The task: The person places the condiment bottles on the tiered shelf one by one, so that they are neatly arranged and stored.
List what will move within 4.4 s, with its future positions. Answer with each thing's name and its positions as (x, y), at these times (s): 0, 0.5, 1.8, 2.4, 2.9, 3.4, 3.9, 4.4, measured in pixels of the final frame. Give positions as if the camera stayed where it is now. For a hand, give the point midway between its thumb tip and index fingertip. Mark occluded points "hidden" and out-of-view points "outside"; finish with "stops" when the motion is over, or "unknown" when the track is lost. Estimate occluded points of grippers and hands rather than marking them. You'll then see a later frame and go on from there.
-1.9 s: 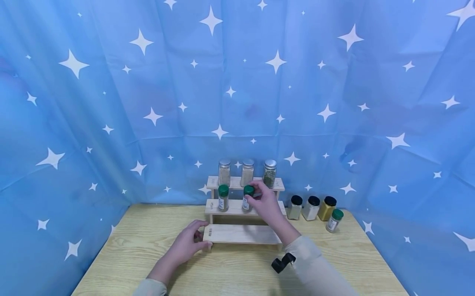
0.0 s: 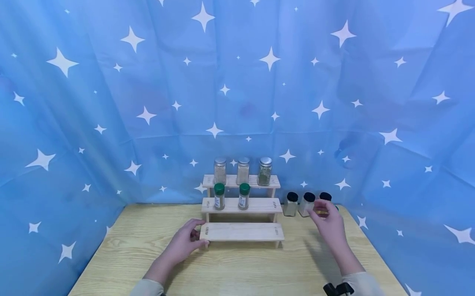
green-capped spice bottle: (329, 216) (329, 216) (329, 217) (317, 216) (298, 211) (287, 201) (272, 197) (264, 197)
right hand: (318, 206) (339, 210) (337, 211) (325, 210) (305, 205) (293, 195) (277, 191) (269, 189)

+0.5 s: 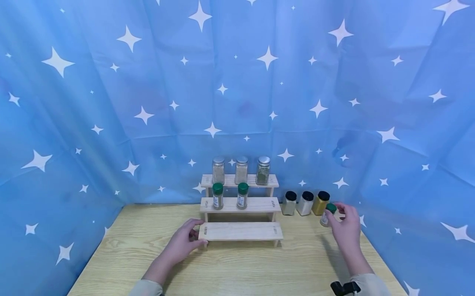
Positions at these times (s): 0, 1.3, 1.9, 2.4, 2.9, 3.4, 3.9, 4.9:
green-capped spice bottle: (327, 215) (328, 216) (316, 215) (297, 210) (286, 200) (271, 196) (263, 196) (263, 195)
right hand: (337, 208) (335, 210) (323, 209) (303, 204) (291, 194) (276, 190) (268, 188) (268, 188)

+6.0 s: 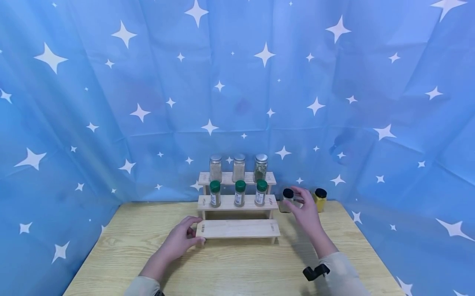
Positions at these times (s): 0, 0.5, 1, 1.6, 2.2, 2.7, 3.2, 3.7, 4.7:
black-capped jar of beige powder: (286, 201) (286, 201) (287, 201) (287, 204) (291, 210) (285, 213) (267, 213) (244, 215) (218, 219)
right hand: (293, 194) (294, 194) (292, 194) (293, 198) (296, 203) (288, 207) (270, 207) (246, 210) (219, 213)

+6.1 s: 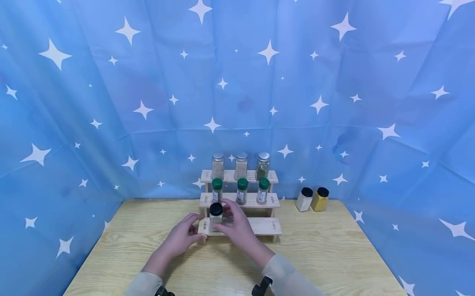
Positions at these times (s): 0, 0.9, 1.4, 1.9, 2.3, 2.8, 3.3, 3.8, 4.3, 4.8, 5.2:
black-capped jar of white powder: (304, 199) (304, 199) (304, 199) (304, 199) (304, 199) (304, 199) (302, 200) (300, 202) (292, 207) (274, 214) (259, 216)
right hand: (223, 213) (288, 208) (314, 200) (313, 197) (312, 196) (311, 196) (310, 198) (308, 201) (299, 205) (280, 210) (266, 212)

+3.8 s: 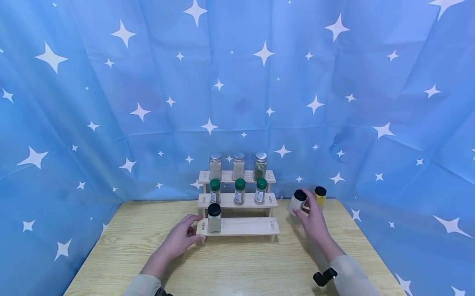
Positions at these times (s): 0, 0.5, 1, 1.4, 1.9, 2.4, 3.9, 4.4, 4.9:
black-capped jar of white powder: (297, 201) (289, 206) (271, 213) (257, 215) (246, 216) (240, 217) stops
right hand: (305, 200) (297, 204) (278, 210) (264, 212) (251, 213) (245, 215) (258, 215) (296, 206) (326, 200)

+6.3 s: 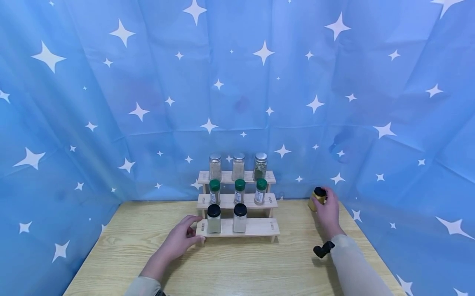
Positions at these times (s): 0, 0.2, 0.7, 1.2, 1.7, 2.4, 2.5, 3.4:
black-capped jar of yellow powder: (316, 199) (315, 200) (307, 202) (291, 209) (277, 215) (262, 219) stops
right hand: (323, 192) (323, 194) (314, 197) (299, 203) (283, 209) (267, 214) stops

